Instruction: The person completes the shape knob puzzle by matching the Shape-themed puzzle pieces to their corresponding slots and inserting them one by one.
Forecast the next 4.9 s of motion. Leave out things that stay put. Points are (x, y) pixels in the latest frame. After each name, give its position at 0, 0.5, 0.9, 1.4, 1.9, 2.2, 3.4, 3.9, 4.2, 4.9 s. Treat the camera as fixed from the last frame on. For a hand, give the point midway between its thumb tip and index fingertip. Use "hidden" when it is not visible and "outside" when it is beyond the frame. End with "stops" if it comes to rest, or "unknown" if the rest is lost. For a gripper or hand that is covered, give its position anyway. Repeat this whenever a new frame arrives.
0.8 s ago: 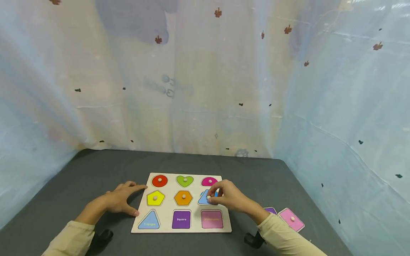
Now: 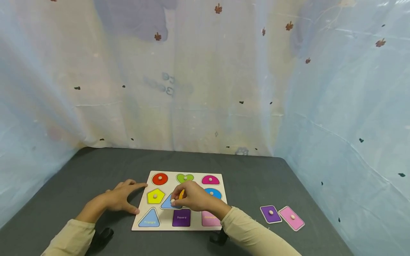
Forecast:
light blue triangle puzzle piece: (171, 203) (154, 213) (152, 217) stops
right hand: (168, 205) (151, 214) (149, 218) (146, 221) (147, 221) (147, 222) (146, 218) (166, 208) (196, 204) (246, 202)

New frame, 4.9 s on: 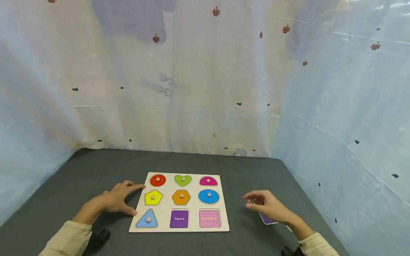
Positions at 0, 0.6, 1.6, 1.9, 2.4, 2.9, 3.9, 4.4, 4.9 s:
purple square puzzle piece: (268, 218) (268, 215) (257, 208) (243, 206) (225, 205) (219, 205) (202, 207) (195, 207) (186, 206)
right hand: (243, 203) (264, 213) (255, 208) (241, 206) (222, 205) (216, 206) (199, 209) (192, 208) (183, 207)

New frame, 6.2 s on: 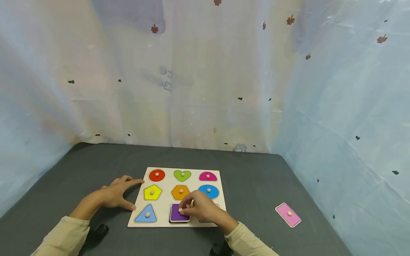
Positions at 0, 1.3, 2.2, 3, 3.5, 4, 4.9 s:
right hand: (177, 213) (174, 215) (210, 202) (237, 201) (257, 201) (273, 204) (288, 215)

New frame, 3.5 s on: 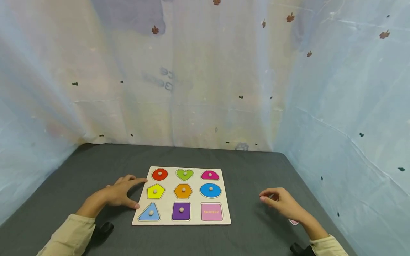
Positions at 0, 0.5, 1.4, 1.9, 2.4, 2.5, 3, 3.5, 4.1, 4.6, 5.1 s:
pink rectangle puzzle piece: (293, 221) (293, 221) (292, 213) (289, 210) (284, 208) (282, 206) (275, 204) (267, 203) (258, 199) (248, 196) (238, 195)
right hand: (259, 199) (275, 202) (290, 213) (287, 210) (281, 207) (280, 207) (272, 205) (265, 204) (254, 200) (245, 198) (235, 196)

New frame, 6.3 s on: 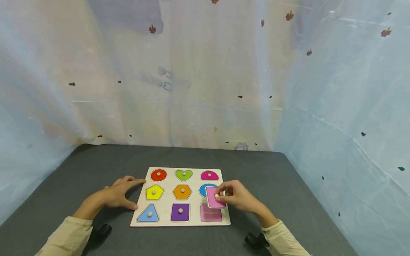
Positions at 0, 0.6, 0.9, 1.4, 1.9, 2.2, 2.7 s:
pink rectangle puzzle piece: (216, 197) (213, 201) (213, 206) (212, 210) stops
right hand: (213, 199) (212, 202) (211, 207) (210, 212) stops

